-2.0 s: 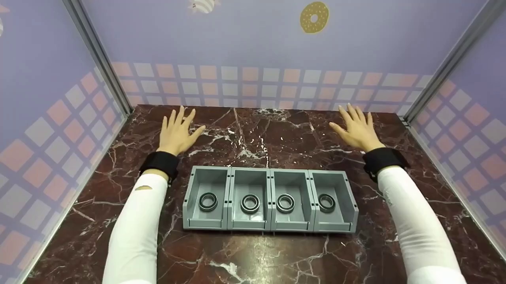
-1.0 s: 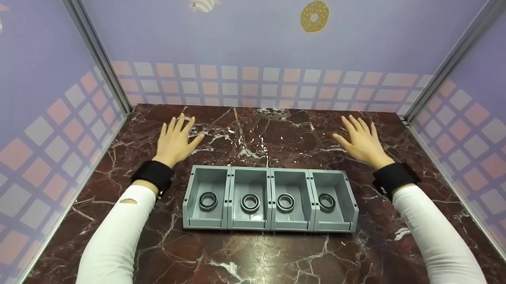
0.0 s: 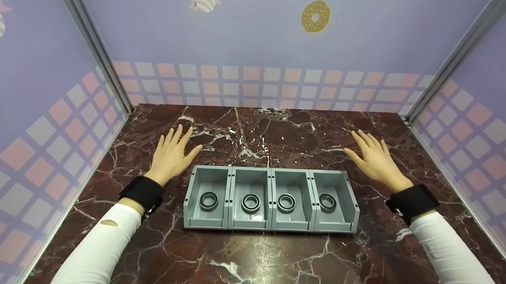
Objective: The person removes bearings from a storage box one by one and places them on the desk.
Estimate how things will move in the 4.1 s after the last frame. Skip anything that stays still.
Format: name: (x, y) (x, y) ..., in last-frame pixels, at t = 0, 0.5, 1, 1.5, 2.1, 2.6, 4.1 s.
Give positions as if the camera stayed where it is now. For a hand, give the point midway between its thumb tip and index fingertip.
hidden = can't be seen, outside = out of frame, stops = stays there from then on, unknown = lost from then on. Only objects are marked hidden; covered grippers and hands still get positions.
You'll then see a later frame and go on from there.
left hand: (194, 134) (193, 145) (192, 157) (191, 166) (192, 178) (193, 188) (194, 198)
right hand: (345, 137) (348, 147) (348, 160) (348, 172) (344, 185) (340, 193) (341, 201)

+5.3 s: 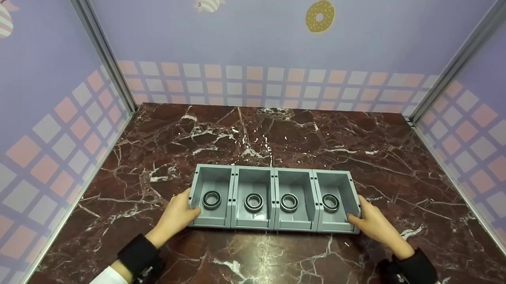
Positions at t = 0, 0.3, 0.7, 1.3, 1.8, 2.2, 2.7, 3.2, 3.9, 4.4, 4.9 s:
gray four-compartment storage box: (274, 200) (274, 198) (274, 196) (276, 193) (277, 188) (277, 184) (278, 180) (278, 177) (278, 171) (278, 167) (278, 165)
left hand: (196, 197) (196, 196) (197, 194) (199, 189) (200, 183) (202, 179) (204, 176) (204, 172) (207, 165) (208, 162) (208, 160)
right hand: (345, 203) (346, 203) (346, 201) (346, 196) (345, 191) (345, 187) (345, 183) (343, 179) (343, 174) (342, 171) (341, 167)

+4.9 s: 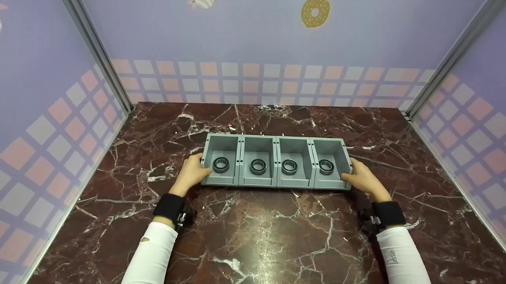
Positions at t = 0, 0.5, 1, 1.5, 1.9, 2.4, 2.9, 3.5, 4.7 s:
gray four-compartment storage box: (276, 163) (276, 160) (275, 158) (275, 156) (275, 155) stops
right hand: (339, 163) (338, 162) (338, 159) (336, 158) (336, 157) (335, 155) (335, 155) (335, 155) (338, 150)

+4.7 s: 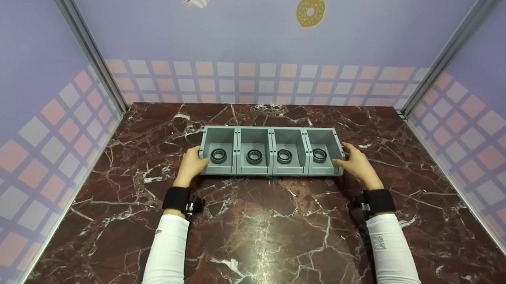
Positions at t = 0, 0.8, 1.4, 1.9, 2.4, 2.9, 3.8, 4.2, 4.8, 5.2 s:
right hand: (335, 149) (334, 141) (329, 139) (318, 140) (314, 144) (312, 148) (313, 154) stops

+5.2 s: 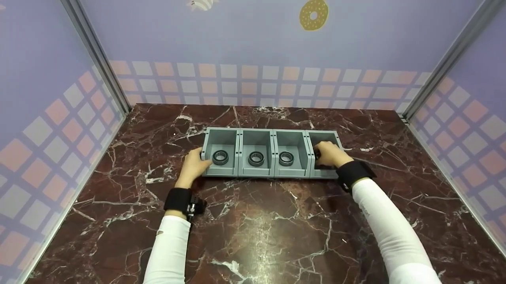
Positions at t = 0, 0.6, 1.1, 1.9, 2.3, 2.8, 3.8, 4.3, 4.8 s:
black and silver ring bearing: (319, 154) (319, 153) (320, 152) (321, 148) (324, 145) (326, 144) (331, 149) (334, 157) (336, 164)
right hand: (315, 157) (314, 156) (315, 154) (313, 149) (316, 146) (318, 146) (321, 150) (324, 157) (327, 164)

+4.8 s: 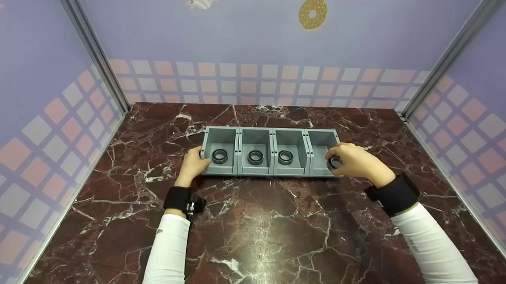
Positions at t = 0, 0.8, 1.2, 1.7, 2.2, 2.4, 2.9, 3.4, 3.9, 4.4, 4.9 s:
black and silver ring bearing: (335, 163) (337, 178) (337, 186) (337, 196) (336, 205) (334, 208) (333, 214) stops
right hand: (326, 163) (329, 179) (328, 187) (328, 197) (327, 203) (326, 205) (326, 214) stops

